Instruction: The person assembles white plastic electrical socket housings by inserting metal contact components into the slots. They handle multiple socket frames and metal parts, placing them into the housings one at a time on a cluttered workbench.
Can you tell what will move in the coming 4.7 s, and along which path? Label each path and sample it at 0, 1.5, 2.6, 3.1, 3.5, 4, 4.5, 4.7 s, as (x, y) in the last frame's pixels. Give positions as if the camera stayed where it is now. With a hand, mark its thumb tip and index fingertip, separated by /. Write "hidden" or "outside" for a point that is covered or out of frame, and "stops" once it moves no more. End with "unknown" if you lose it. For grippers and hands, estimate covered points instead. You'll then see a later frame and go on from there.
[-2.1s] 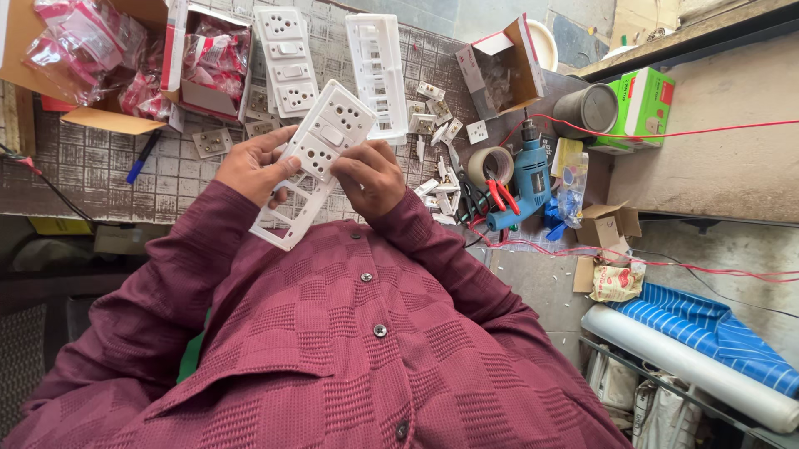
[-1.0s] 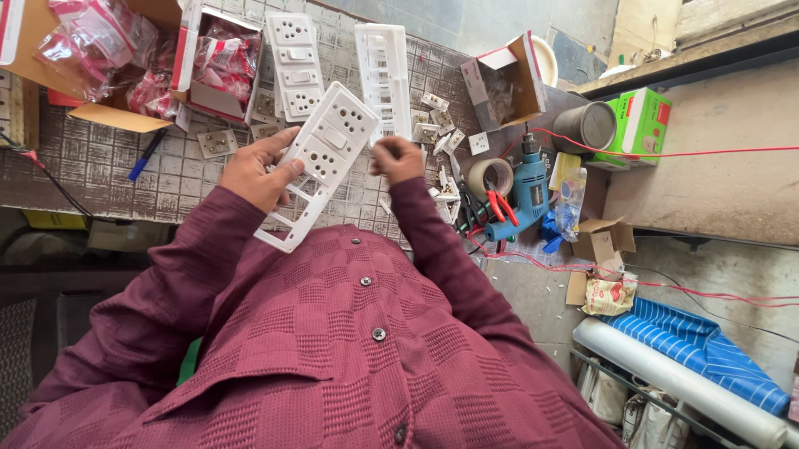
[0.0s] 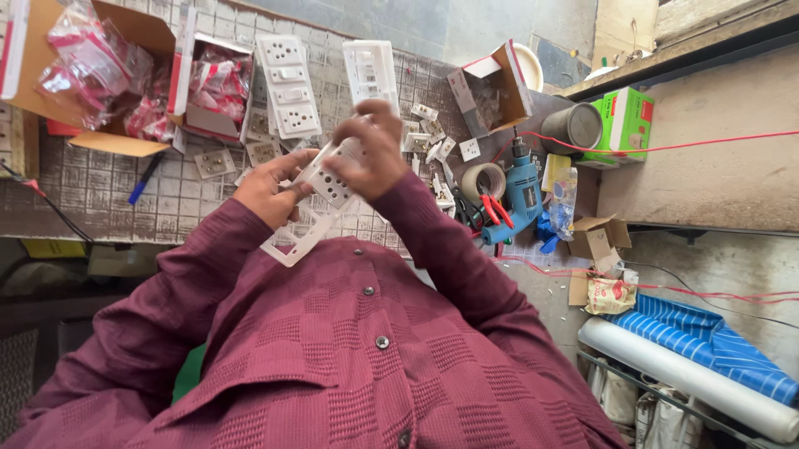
white switchboard faceplate: (322, 190) (289, 166) (315, 170) (319, 171) (315, 172) (322, 173) stops
left hand: (310, 187)/(319, 154) (270, 193)/(278, 152) (278, 184)/(313, 151) (286, 186)/(317, 153) (276, 178)/(323, 156) (277, 174)/(331, 160) stops
right hand: (334, 157)/(341, 143) (323, 187)/(318, 179) (352, 178)/(350, 173) (344, 175)/(347, 169) (350, 187)/(345, 174) (354, 187)/(355, 176) (357, 188)/(357, 173) (352, 192)/(356, 180)

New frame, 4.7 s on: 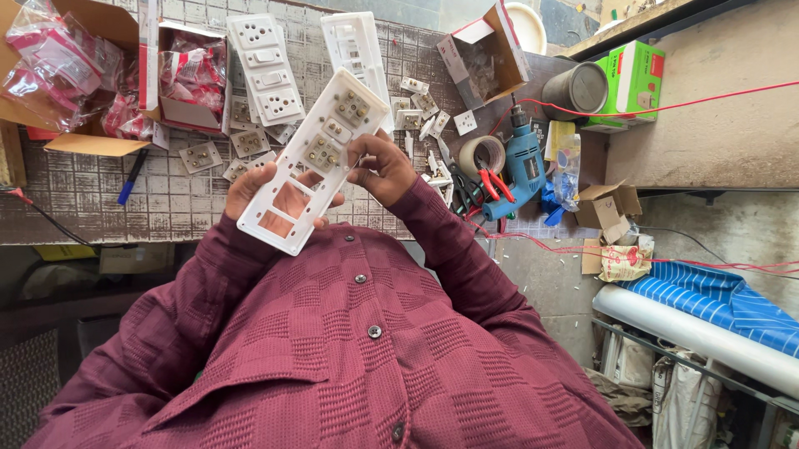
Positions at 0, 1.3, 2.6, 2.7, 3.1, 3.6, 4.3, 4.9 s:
white switchboard faceplate: (312, 161) (302, 175) (326, 186) (325, 185) (322, 185) (325, 188) (324, 188) (302, 163)
left hand: (265, 165)/(320, 144) (273, 175)/(299, 148) (307, 182)/(325, 165) (305, 181)/(324, 164) (305, 180)/(325, 164) (304, 181)/(324, 165) (304, 182)/(323, 167) (287, 172)/(286, 138)
right hand: (345, 176)/(347, 163) (359, 128)/(363, 130) (364, 149)/(345, 155) (361, 151)/(346, 158) (363, 150)/(341, 161) (368, 153)/(343, 159) (358, 156)/(341, 157) (395, 137)/(406, 128)

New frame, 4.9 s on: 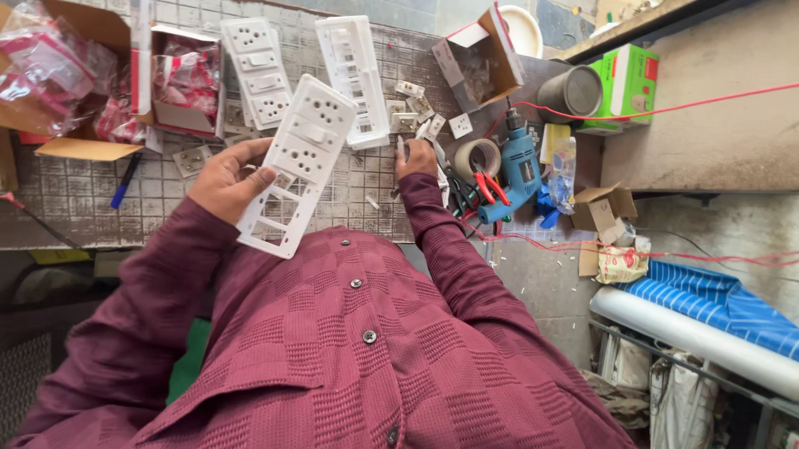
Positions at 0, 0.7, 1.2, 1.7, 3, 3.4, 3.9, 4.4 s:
white switchboard faceplate: (297, 166) (318, 160) (308, 156) (285, 160) (312, 169) (306, 166) (313, 168) (319, 170)
white rocker switch module: (402, 150) (328, 181) (302, 174) (278, 177) (306, 186) (301, 183) (307, 184) (311, 190)
left hand: (282, 176)/(281, 141) (283, 150)/(300, 139) (282, 167)/(284, 135) (261, 172)/(263, 143) (291, 183)/(290, 148) (285, 178)/(284, 145) (287, 178)/(293, 148) (300, 184)/(304, 146)
right hand: (391, 140)/(402, 131) (320, 198)/(336, 175) (368, 155)/(378, 157) (348, 159)/(360, 146) (327, 196)/(347, 194) (353, 158)/(360, 156) (358, 146)/(362, 143) (308, 179)/(306, 171)

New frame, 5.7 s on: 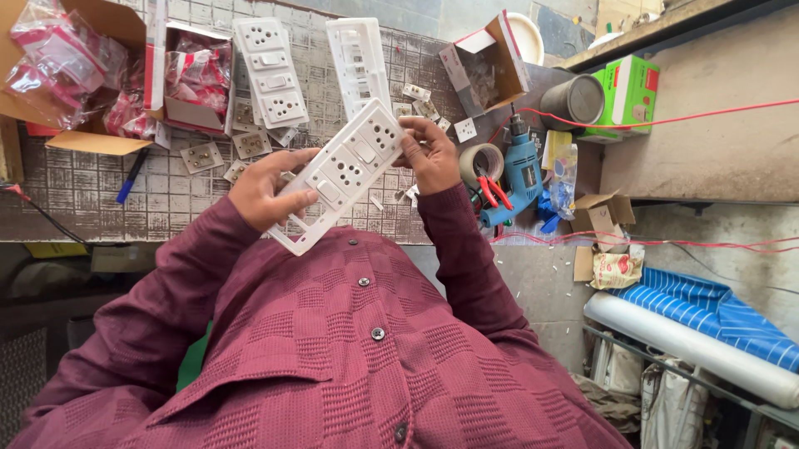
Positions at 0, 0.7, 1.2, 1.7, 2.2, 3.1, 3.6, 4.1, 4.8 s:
white switchboard faceplate: (337, 177) (314, 149) (286, 141) (281, 139) (292, 141) (317, 136) (329, 138) (327, 145) (332, 144)
white rocker switch module: (328, 191) (306, 167) (281, 163) (276, 160) (287, 163) (310, 157) (323, 159) stops
left hand: (313, 199)/(319, 155) (285, 182)/(292, 147) (237, 179)/(265, 146) (235, 180)/(258, 145) (237, 175)/(283, 149) (264, 173)/(292, 144) (289, 179)/(308, 152) (273, 169)/(310, 150) (272, 168)/(307, 147)
right hand: (403, 136)/(400, 121) (397, 121)/(392, 119) (324, 165)/(314, 157) (317, 168)/(302, 163) (333, 175)/(335, 175) (354, 172)/(358, 169) (342, 173)/(343, 165) (344, 182)/(344, 172) (345, 188)/(349, 172)

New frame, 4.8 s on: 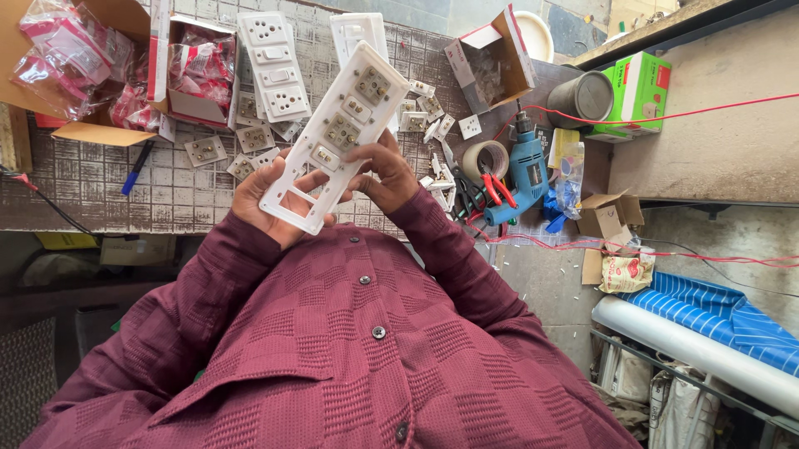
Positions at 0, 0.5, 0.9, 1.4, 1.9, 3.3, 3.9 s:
white switchboard faceplate: (335, 138) (322, 129) (288, 126) (311, 147) (337, 157) (340, 164) (340, 166)
white rocker switch module: (325, 157) (314, 150) (283, 146) (306, 157) (331, 170) stops
left hand: (273, 162)/(310, 142) (266, 156)/(307, 134) (233, 160)/(274, 127) (272, 158)/(295, 146) (303, 167)/(320, 155) (297, 167)/(325, 160) (299, 166)/(328, 160)
right hand: (347, 183)/(351, 167) (362, 157)/(367, 143) (328, 164)/(328, 160) (349, 139)/(353, 140) (337, 155)/(344, 144) (332, 177)/(338, 166) (334, 176)/(339, 165)

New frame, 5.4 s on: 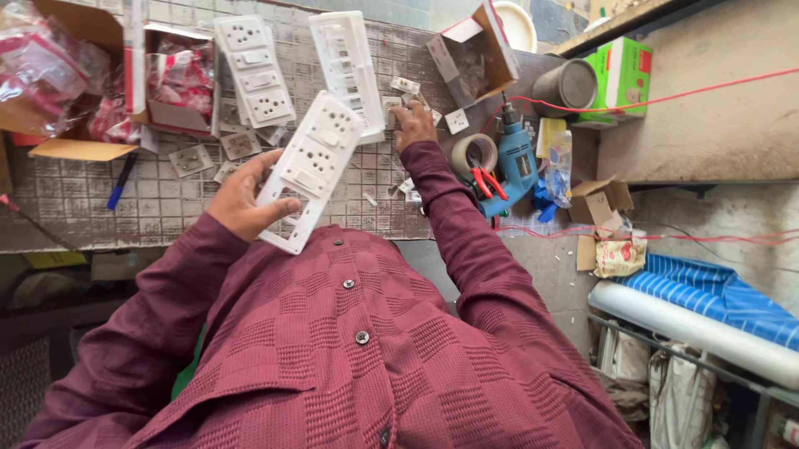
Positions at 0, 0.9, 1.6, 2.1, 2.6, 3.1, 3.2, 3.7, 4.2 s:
white switchboard faceplate: (307, 172) (332, 140) (320, 123) (274, 134) (306, 137) (317, 150) (320, 150) (295, 145) (323, 158)
white rocker switch module: (303, 182) (328, 151) (316, 144) (272, 150) (306, 156) (316, 168) (319, 168) (293, 162) (322, 171)
white socket module: (402, 116) (319, 179) (309, 177) (265, 179) (298, 186) (307, 196) (309, 196) (285, 189) (310, 197)
left hand: (302, 203)/(293, 150) (280, 147)/(310, 134) (300, 162)/(286, 119) (240, 160)/(235, 129) (279, 166)/(272, 134) (297, 184)/(284, 147) (296, 183)/(287, 147) (249, 162)/(262, 140) (276, 168)/(295, 150)
right hand: (392, 125)/(387, 95) (334, 200)/(333, 182) (341, 163)/(361, 130) (307, 158)/(307, 150) (351, 181)/(344, 176) (328, 204)/(329, 198) (327, 203)/(338, 184) (350, 160)/(356, 158) (362, 181)/(356, 172)

